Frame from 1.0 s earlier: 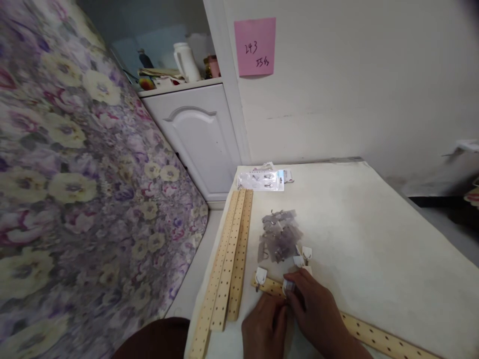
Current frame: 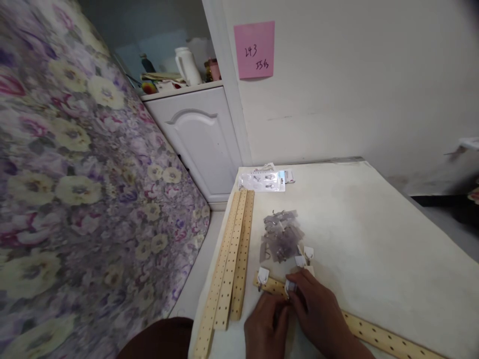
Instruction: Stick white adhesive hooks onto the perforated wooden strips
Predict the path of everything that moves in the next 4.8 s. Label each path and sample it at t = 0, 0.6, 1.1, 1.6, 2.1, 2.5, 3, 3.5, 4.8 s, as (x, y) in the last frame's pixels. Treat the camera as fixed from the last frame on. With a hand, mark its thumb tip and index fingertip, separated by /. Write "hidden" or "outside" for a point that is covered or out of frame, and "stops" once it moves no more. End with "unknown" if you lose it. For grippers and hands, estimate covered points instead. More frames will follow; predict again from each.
left hand: (286, 307)/(291, 306) (285, 308)/(291, 306) (285, 307)/(290, 306) (279, 304)/(282, 303) (287, 307)/(293, 303) (287, 308)/(294, 305) (287, 310)/(291, 293) stops
right hand: (296, 291)/(286, 280) (297, 291)/(286, 281) (297, 291)/(286, 282) (296, 291)/(286, 284) (298, 292)/(287, 282) (298, 292)/(288, 283) (298, 292)/(288, 284) (296, 290)/(287, 287) (301, 297)/(290, 295)

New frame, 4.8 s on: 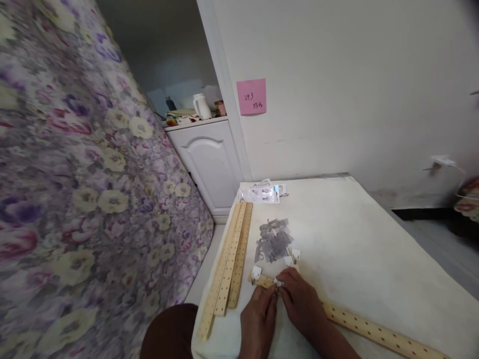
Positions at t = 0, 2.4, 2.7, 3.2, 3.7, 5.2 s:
perforated wooden strip: (328, 311) hidden (303, 303) stops
white adhesive hook: (296, 269) (296, 269) (296, 269) (301, 275) (295, 292) (299, 293)
left hand: (275, 298)/(280, 288) (259, 293)/(259, 290) (259, 293)/(260, 290) (272, 305)/(275, 303) (301, 314)/(300, 311) (296, 313)/(294, 313)

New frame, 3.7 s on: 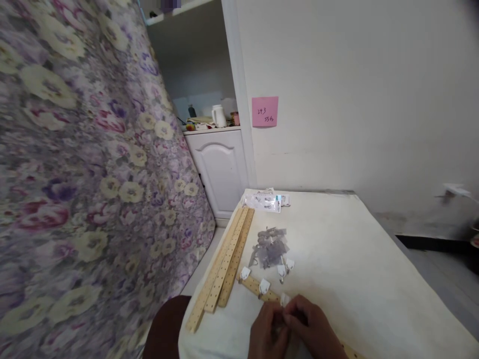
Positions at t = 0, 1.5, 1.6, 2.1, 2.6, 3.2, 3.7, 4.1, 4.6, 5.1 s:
left hand: (287, 321)/(286, 319) (282, 320)/(281, 320) (284, 322)/(283, 319) (284, 319)/(285, 320) (284, 320)/(286, 322) (283, 321)/(285, 324) (283, 323)/(287, 323) (283, 321)/(286, 315) (284, 320)/(287, 312) (278, 320)/(287, 303)
right hand: (287, 316)/(287, 320) (293, 296)/(290, 300) stops

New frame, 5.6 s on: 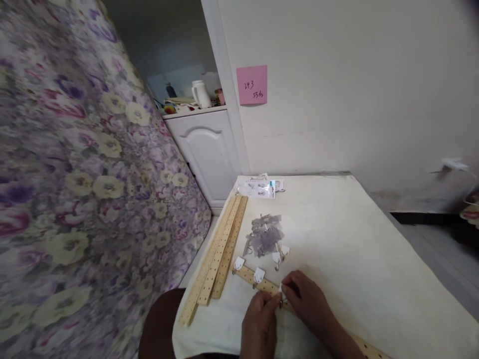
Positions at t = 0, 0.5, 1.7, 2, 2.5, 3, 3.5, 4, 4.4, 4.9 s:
white adhesive hook: (276, 256) (276, 256) (275, 257) (285, 262) (306, 273) (310, 286) (314, 301) (317, 303) (314, 306) (314, 308)
left hand: (272, 310)/(283, 295) (276, 307)/(283, 307) (274, 272)/(277, 273) (274, 268)/(276, 270) (305, 287)/(309, 293) (326, 316)/(349, 330) (314, 320)/(307, 326) (305, 341)/(304, 347) (306, 337)/(310, 348) (309, 333)/(315, 339)
right hand: (288, 287)/(286, 289) (287, 295)/(286, 291) (308, 277)/(304, 276) (310, 277)/(306, 275) (314, 271)/(307, 274) (321, 296)/(314, 295) (325, 305)/(312, 293) (320, 302)/(312, 298) (318, 302)/(310, 300) (317, 303)/(309, 302)

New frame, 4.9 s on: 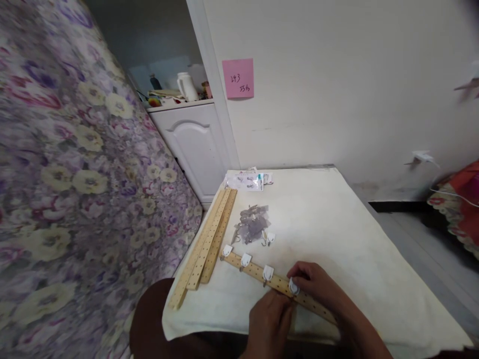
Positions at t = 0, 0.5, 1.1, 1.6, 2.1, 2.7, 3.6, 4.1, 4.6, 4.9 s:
right hand: (296, 281)/(290, 280) (295, 280)/(289, 280) (297, 282)/(291, 281) (296, 282)/(290, 282) (297, 283)/(290, 283) (296, 288)/(291, 284) (296, 287)/(290, 278) (298, 290)/(293, 284) stops

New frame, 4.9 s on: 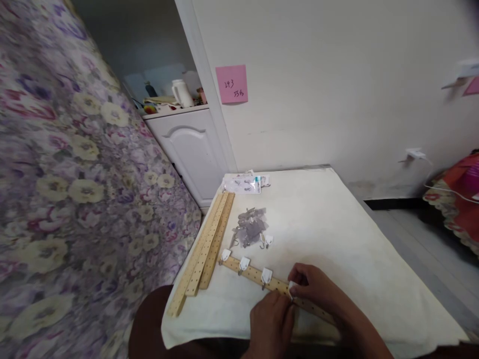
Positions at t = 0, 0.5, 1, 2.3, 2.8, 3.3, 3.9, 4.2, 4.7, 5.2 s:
white adhesive hook: (269, 238) (269, 238) (269, 238) (312, 268) (331, 290) (326, 299) (329, 301) stops
left hand: (289, 307)/(294, 309) (289, 310)/(293, 311) (286, 312)/(291, 313) (314, 291)/(320, 298) (322, 321)/(328, 310) (326, 337)/(332, 340) (339, 329)/(339, 335) (340, 325)/(340, 337) (338, 321)/(340, 336) (334, 314)/(339, 334)
right hand: (295, 294)/(292, 286) (296, 295)/(293, 286) (298, 283)/(295, 279) (321, 271)/(316, 271) (333, 290)/(329, 287) (329, 296)/(328, 294) (332, 299)/(329, 297) stops

